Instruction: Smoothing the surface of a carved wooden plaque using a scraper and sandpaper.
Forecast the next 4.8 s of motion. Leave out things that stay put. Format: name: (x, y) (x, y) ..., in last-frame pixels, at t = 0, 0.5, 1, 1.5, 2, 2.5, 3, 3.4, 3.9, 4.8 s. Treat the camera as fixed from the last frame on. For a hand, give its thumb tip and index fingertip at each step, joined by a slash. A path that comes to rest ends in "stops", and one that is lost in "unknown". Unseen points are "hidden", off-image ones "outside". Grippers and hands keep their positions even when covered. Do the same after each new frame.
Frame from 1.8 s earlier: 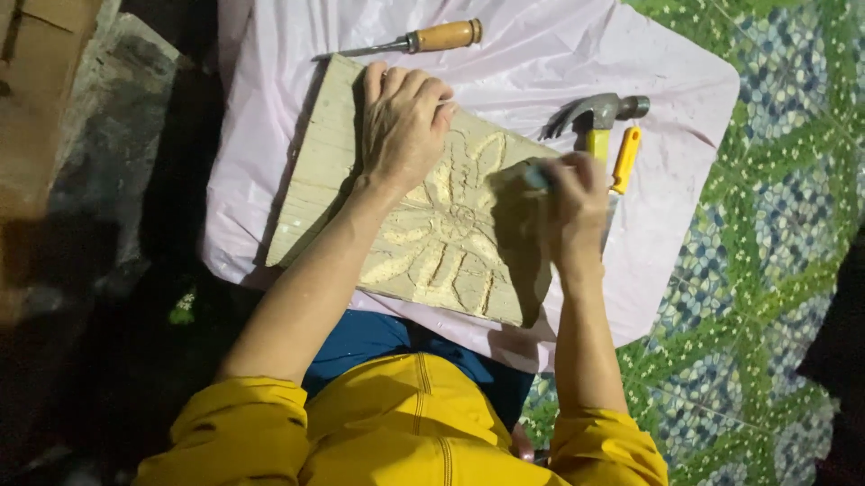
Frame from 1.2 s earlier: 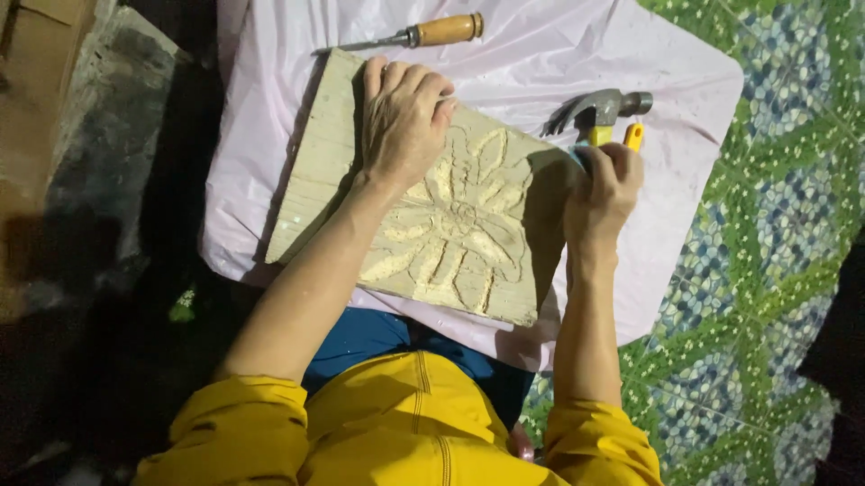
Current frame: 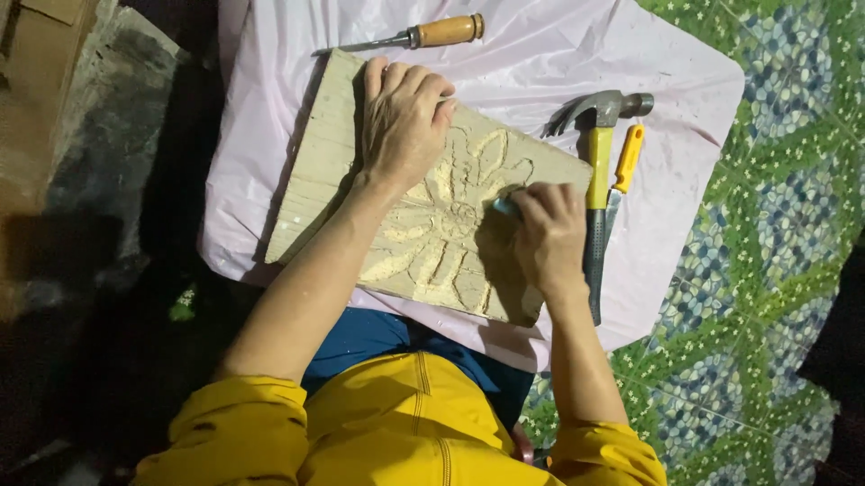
small blue-and-grey piece of sandpaper: (506, 204) (571, 201) (559, 193) (557, 197) (546, 198) (553, 205) (563, 205) (546, 218) (536, 225) (507, 215)
right hand: (529, 201)/(516, 192) (557, 195)/(560, 188) (565, 189)/(561, 183) (554, 195)/(562, 188) (565, 198)/(545, 183) (576, 201)/(561, 190) (567, 200)/(570, 190) (571, 212)/(551, 206) (538, 222)/(536, 210) (516, 221)/(509, 221)

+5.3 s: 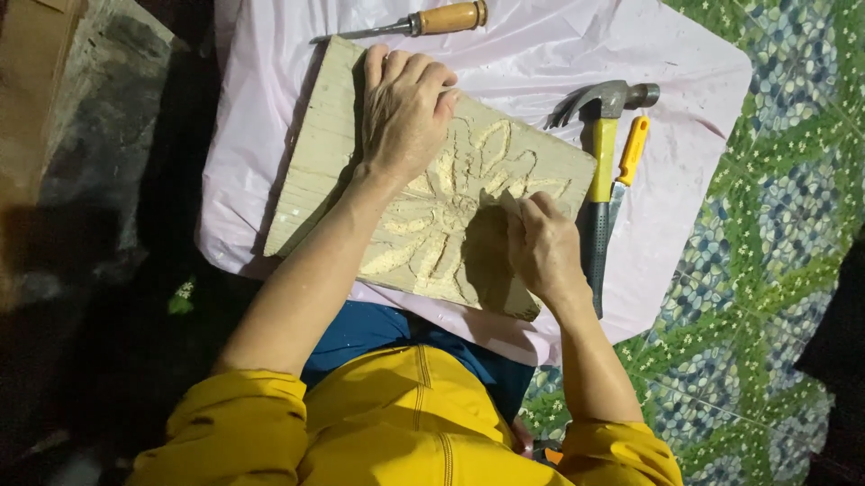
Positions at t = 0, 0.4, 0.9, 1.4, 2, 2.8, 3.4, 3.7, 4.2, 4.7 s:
small blue-and-grey piece of sandpaper: (510, 204) (507, 213) (553, 217) (557, 220) (577, 194) (597, 183) (558, 209) (536, 195) (550, 180) (510, 201)
right hand: (514, 206)/(520, 223) (529, 215)/(521, 225) (568, 212)/(565, 219) (549, 215)/(552, 207) (580, 185)/(582, 181) (604, 178)/(601, 172) (560, 202)/(553, 199) (548, 190)/(540, 178) (563, 183)/(564, 185) (520, 204)/(516, 190)

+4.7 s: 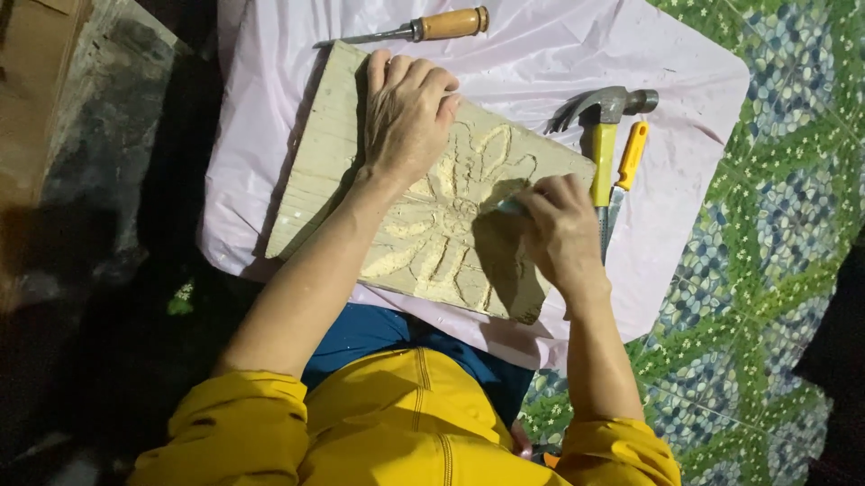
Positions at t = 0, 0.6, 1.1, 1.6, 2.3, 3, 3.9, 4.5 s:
small blue-and-grey piece of sandpaper: (511, 207) (494, 216) (495, 214) (490, 204) (496, 199) (474, 209) (507, 216) (528, 250)
left hand: (465, 92)/(455, 86) (464, 95)/(455, 86) (465, 94)/(456, 86) (463, 94)/(456, 87) (464, 94)/(455, 86) (462, 93)/(455, 87) (465, 94)/(457, 85) (489, 223)/(497, 199)
right hand: (521, 209)/(517, 195) (511, 213)/(499, 202) (509, 211)/(501, 201) (502, 197)/(492, 186) (515, 195)/(493, 180) (486, 207)/(471, 193) (514, 226)/(496, 206) (521, 259)/(534, 241)

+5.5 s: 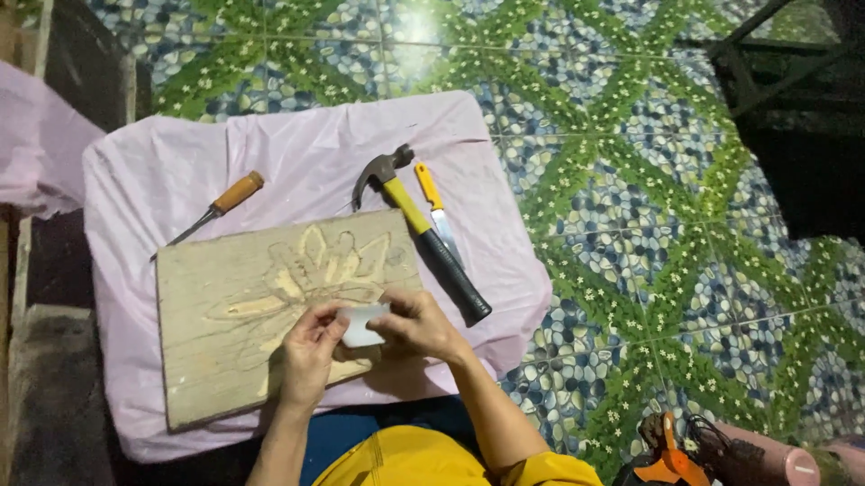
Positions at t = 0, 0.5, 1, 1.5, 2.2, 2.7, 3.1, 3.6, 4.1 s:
small blue-and-grey piece of sandpaper: (362, 324) (383, 313) (396, 303) (361, 289) (384, 277) (368, 310) (385, 319) (359, 322) (407, 301)
left hand: (345, 318)/(347, 308) (357, 314)/(353, 316) (322, 303)/(317, 311) (257, 288)/(239, 283) stops
right hand: (369, 321)/(381, 324) (358, 316)/(371, 316) (393, 308)/(382, 298) (378, 284)/(354, 282) (391, 270)/(382, 271) (379, 309)/(355, 298) (399, 319)/(379, 308) (368, 312)/(353, 311) (420, 297)/(401, 294)

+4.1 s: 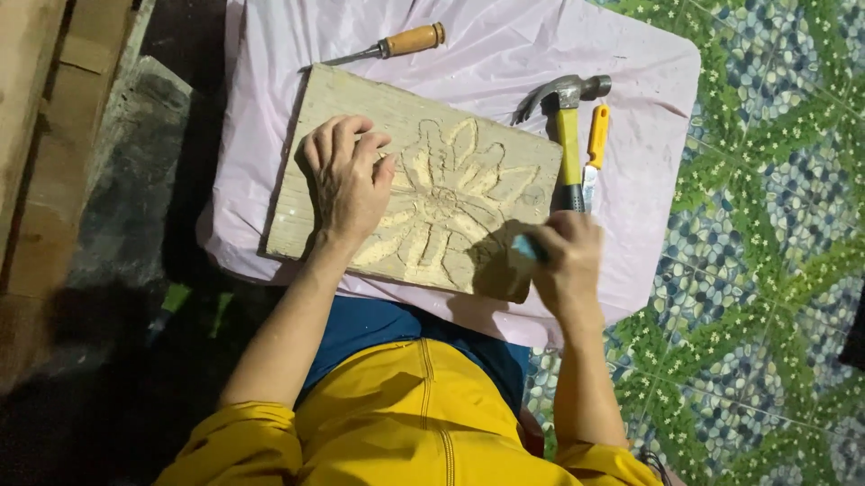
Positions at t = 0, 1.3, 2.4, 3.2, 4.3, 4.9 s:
small blue-and-grey piece of sandpaper: (526, 247) (460, 257) (472, 237) (440, 240) (422, 228) (473, 187)
right hand: (540, 250)/(525, 238) (443, 260)/(454, 237) (479, 233)/(470, 222) (452, 236)/(440, 228) (429, 224)/(423, 216) (486, 178)/(476, 170)

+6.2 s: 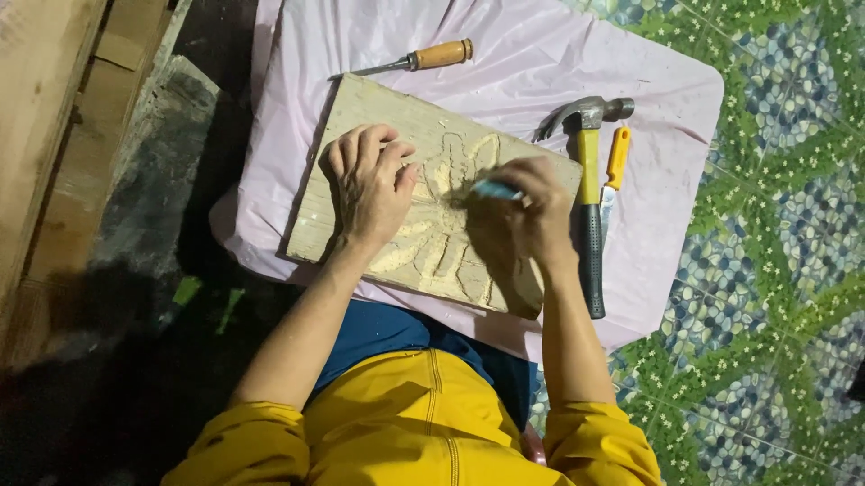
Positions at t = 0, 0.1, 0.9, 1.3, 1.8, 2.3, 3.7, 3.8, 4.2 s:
small blue-and-grey piece of sandpaper: (496, 190) (511, 175) (475, 160) (464, 173) (481, 154) (498, 177) (500, 261) (503, 263) (516, 252)
left hand: (413, 163)/(405, 153) (415, 163)/(406, 153) (413, 163)/(405, 153) (415, 164)/(407, 152) (415, 163)/(406, 153) (414, 162)/(405, 152) (485, 258)/(476, 248) (488, 259)/(477, 251) (494, 253)/(478, 246)
right hand: (504, 191)/(492, 183) (520, 177)/(505, 171) (494, 151)/(482, 153) (477, 173)/(471, 170) (500, 149)/(489, 148) (515, 173)/(497, 169) (502, 277)/(509, 267) (504, 279)/(510, 272) (506, 266)/(514, 247)

